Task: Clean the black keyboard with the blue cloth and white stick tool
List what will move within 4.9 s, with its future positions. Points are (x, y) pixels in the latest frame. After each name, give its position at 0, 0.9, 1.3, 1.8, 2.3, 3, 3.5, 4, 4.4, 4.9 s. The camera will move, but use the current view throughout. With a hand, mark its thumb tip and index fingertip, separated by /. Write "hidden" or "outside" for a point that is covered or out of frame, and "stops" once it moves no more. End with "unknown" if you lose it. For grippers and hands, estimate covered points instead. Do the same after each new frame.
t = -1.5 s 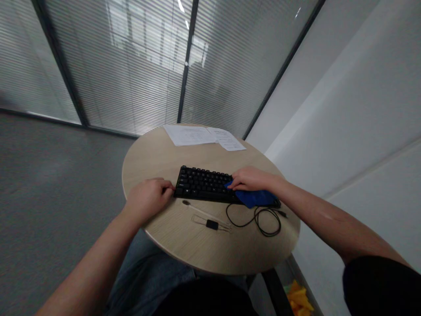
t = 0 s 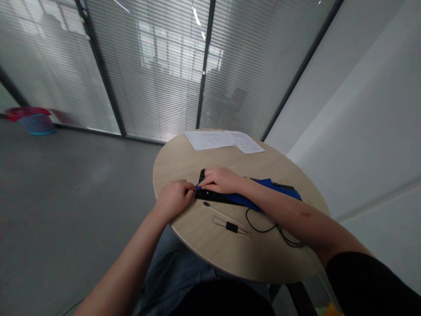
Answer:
blue cloth: (245, 192) (259, 198) (258, 195) (260, 196) (280, 193) (230, 192) (227, 193) (242, 195) (262, 198) (277, 200)
left hand: (192, 189)/(195, 192) (194, 188)/(197, 188) (196, 188)/(200, 182) (201, 193)/(210, 187) (202, 192)/(209, 186) (200, 197)/(205, 181) (202, 196)/(206, 183) stops
right hand: (203, 188)/(198, 189) (241, 194)/(236, 194) (251, 203)/(242, 194) (254, 190)/(241, 194) (279, 194)/(271, 199) (220, 187)/(207, 187) (213, 194)/(201, 196) (240, 192)/(228, 197) (260, 196)/(249, 200) (277, 198)/(266, 202)

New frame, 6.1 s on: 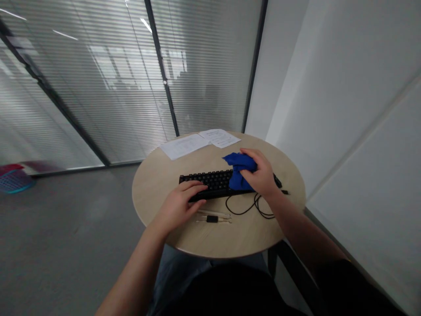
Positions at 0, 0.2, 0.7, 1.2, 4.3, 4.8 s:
blue cloth: (241, 169) (256, 181) (235, 213) stops
black wired keyboard: (229, 183) (229, 183) (229, 183) (229, 183) (258, 153) (260, 158)
left hand: (204, 200)/(208, 189) (208, 221)/(211, 214) (211, 217)/(213, 211) (183, 195)/(181, 183) (251, 178)/(261, 173) (235, 165)/(241, 156)
right hand: (244, 168)/(238, 151) (260, 180)/(255, 167) (228, 219)/(219, 203) (285, 194)/(277, 178) unknown

